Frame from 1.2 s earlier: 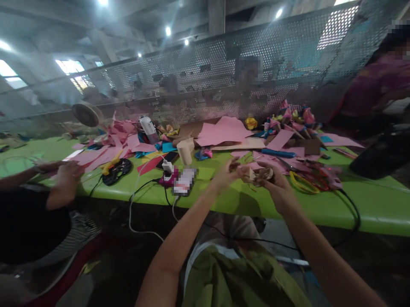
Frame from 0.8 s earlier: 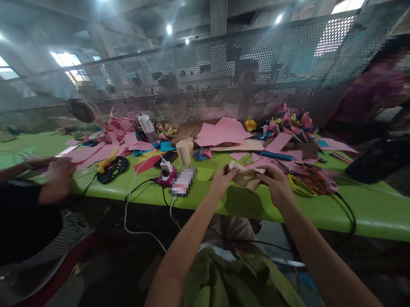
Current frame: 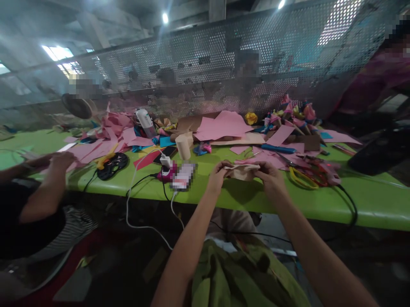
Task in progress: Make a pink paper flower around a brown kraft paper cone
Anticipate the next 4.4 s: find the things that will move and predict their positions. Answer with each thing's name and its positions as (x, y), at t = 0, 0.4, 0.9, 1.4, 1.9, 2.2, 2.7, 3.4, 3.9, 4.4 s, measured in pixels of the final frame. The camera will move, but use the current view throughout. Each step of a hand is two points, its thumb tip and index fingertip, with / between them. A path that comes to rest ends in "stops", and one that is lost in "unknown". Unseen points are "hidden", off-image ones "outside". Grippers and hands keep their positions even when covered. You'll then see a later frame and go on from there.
beige paper piece: (242, 172) (245, 169) (242, 169) (240, 172) (251, 167) (256, 165) (248, 169) (245, 171) (243, 173) hidden
brown kraft paper cone: (224, 167) (224, 167) (225, 167) (226, 167) (227, 167) (230, 166) (238, 168) (242, 175) (239, 174) (237, 172)
left hand: (230, 168)/(231, 168) (237, 169)/(230, 165) (232, 170)/(235, 168) (239, 172)/(236, 168) (227, 173)/(223, 164) (233, 173)/(229, 161) (237, 175)/(239, 162) (246, 183)/(243, 172) (242, 179)/(240, 171) (242, 179)/(239, 171)
right hand: (251, 170)/(254, 166) (256, 166)/(252, 163) (252, 172)/(255, 171) (242, 175)/(242, 169) (254, 168)/(256, 166) (257, 167)/(260, 164) (250, 171)/(243, 168) (246, 177)/(237, 180) (245, 172)/(239, 171) (243, 172)/(238, 173)

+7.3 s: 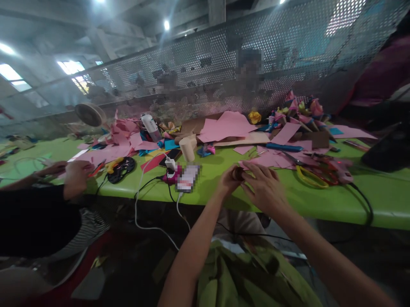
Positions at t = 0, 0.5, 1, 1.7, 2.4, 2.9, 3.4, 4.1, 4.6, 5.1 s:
brown kraft paper cone: (238, 174) (232, 170) (226, 165) (232, 168) (239, 171) (241, 173) stops
pink paper strip: (247, 164) (247, 164) (250, 164) (249, 164) (255, 162) (249, 166) (247, 166) (249, 165) (256, 157) (250, 163)
right hand: (243, 182)/(240, 177) (253, 170)/(249, 161) (255, 166)/(254, 167) (255, 168)/(250, 163) (260, 162)/(260, 156) (247, 166)/(246, 161) (252, 163)/(250, 162) (256, 160)/(251, 156) (259, 160)/(262, 153) (251, 162)/(257, 160)

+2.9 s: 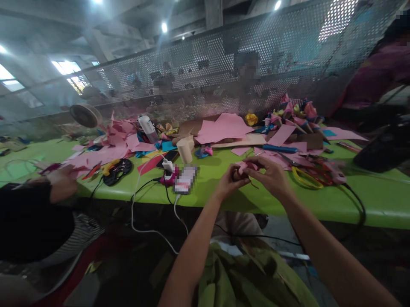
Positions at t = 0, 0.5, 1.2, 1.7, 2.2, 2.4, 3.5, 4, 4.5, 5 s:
pink paper strip: (246, 168) (245, 168) (246, 166) (253, 159) (248, 164) (246, 165) (244, 169) stops
left hand: (252, 181)/(243, 171) (250, 184)/(244, 168) (250, 179)/(245, 167) (249, 178)/(242, 166) (252, 181)/(245, 167) (252, 181)/(245, 167) (253, 184)/(246, 163) (247, 175)/(245, 169) stops
right hand: (244, 168)/(243, 163) (249, 164)/(247, 164) (253, 161)/(248, 158) (256, 161)/(259, 154) (248, 163)/(254, 162) (247, 165)/(251, 164) (245, 169)/(244, 171) (247, 169)/(244, 170) (244, 170)/(240, 172) (243, 173)/(239, 174)

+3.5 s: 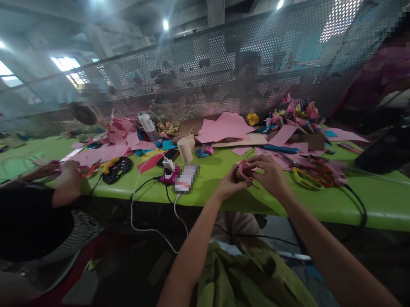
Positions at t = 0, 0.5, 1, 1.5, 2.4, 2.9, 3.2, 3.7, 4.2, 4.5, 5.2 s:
left hand: (254, 184)/(246, 163) (248, 175)/(246, 169) (249, 175)/(247, 167) (248, 174)/(247, 165) (246, 170)/(244, 164) (243, 170)/(243, 166) stops
right hand: (246, 169)/(245, 170) (248, 169)/(245, 169) (245, 170)/(241, 172) (245, 173)/(240, 174) (243, 173)/(242, 176) (245, 175)/(241, 178) (246, 177)/(242, 181) (248, 178)/(241, 183) (246, 178)/(240, 180) (244, 176)/(242, 181) (247, 176)/(245, 179)

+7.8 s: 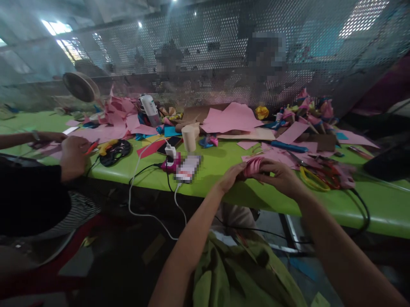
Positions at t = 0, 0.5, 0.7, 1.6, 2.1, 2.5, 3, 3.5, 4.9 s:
right hand: (251, 175)/(249, 177) (250, 174)/(250, 174) (256, 169)/(261, 168) (249, 172)/(247, 174) (254, 172)/(256, 170) (254, 172)/(255, 174) (257, 173)/(253, 175) (261, 170)/(262, 170) (256, 172)/(253, 175)

